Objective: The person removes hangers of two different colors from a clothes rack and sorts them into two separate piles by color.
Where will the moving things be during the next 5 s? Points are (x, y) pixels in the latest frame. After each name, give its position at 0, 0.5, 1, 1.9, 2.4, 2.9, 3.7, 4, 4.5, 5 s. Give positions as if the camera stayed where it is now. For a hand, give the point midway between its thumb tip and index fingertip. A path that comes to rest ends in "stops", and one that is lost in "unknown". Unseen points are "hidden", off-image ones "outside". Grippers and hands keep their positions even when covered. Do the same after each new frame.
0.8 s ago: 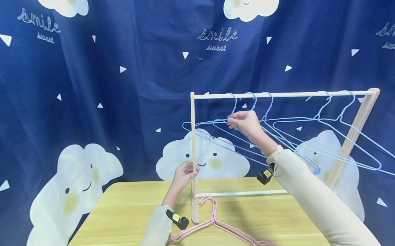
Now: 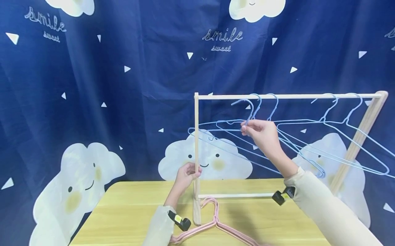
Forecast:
blue wire hanger: (247, 138) (261, 178) (282, 204) (300, 224) (298, 227) (297, 231) (294, 232) stops
right hand: (241, 127) (256, 165) (278, 191) (300, 209) unknown

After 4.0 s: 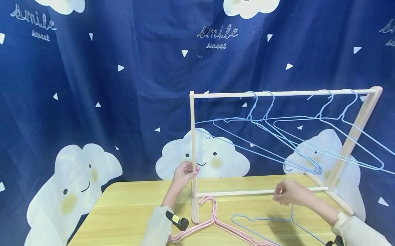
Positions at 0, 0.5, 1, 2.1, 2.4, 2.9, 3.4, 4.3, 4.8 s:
blue wire hanger: (250, 132) (250, 132) (250, 133) (261, 154) (271, 168) (287, 196) (293, 212) (291, 222) (290, 227)
right hand: (276, 199) (261, 123) (248, 119) (259, 139) (269, 156) (286, 183) (293, 199) unknown

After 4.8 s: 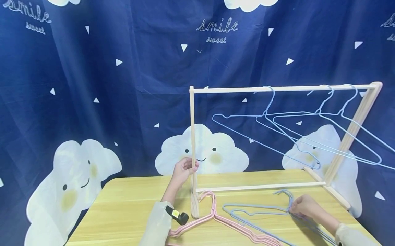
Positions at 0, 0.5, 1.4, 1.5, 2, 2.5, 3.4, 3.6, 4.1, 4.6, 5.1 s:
blue wire hanger: (265, 127) (265, 127) (265, 127) (265, 127) (265, 128) (271, 122) (287, 178) (289, 195) (290, 211) (289, 217) (288, 220)
right hand: (293, 213) (290, 207) (271, 116) (268, 115) (262, 114) (270, 108) (284, 164) (286, 179) (289, 199) (290, 207) (293, 212)

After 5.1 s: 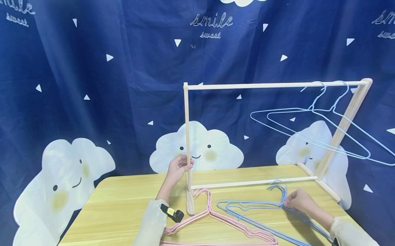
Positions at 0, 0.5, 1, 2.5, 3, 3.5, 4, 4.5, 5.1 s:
light blue wire hanger: (311, 122) (311, 122) (311, 122) hidden (307, 120) (304, 119) (287, 158) (278, 195) (276, 207)
right hand: (286, 206) (285, 208) (285, 195) unknown

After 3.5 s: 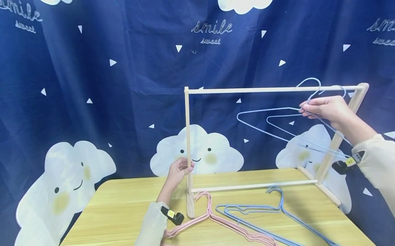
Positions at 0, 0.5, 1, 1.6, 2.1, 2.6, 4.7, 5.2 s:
light blue wire hanger: (302, 122) (287, 161) (278, 198) (276, 209) (278, 213) (278, 217) stops
right hand: (301, 107) (284, 148) (277, 182) (273, 198) (276, 202) (280, 206) (341, 105) unknown

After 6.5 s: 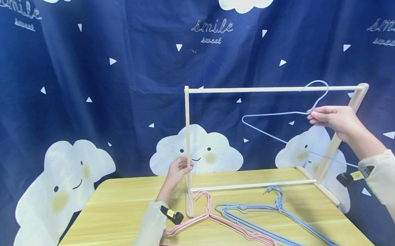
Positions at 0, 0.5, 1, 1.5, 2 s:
light blue wire hanger: (310, 126) (293, 168) (284, 196) (279, 209) (279, 214)
right hand: (310, 114) (290, 157) (282, 189) (278, 200) (280, 204)

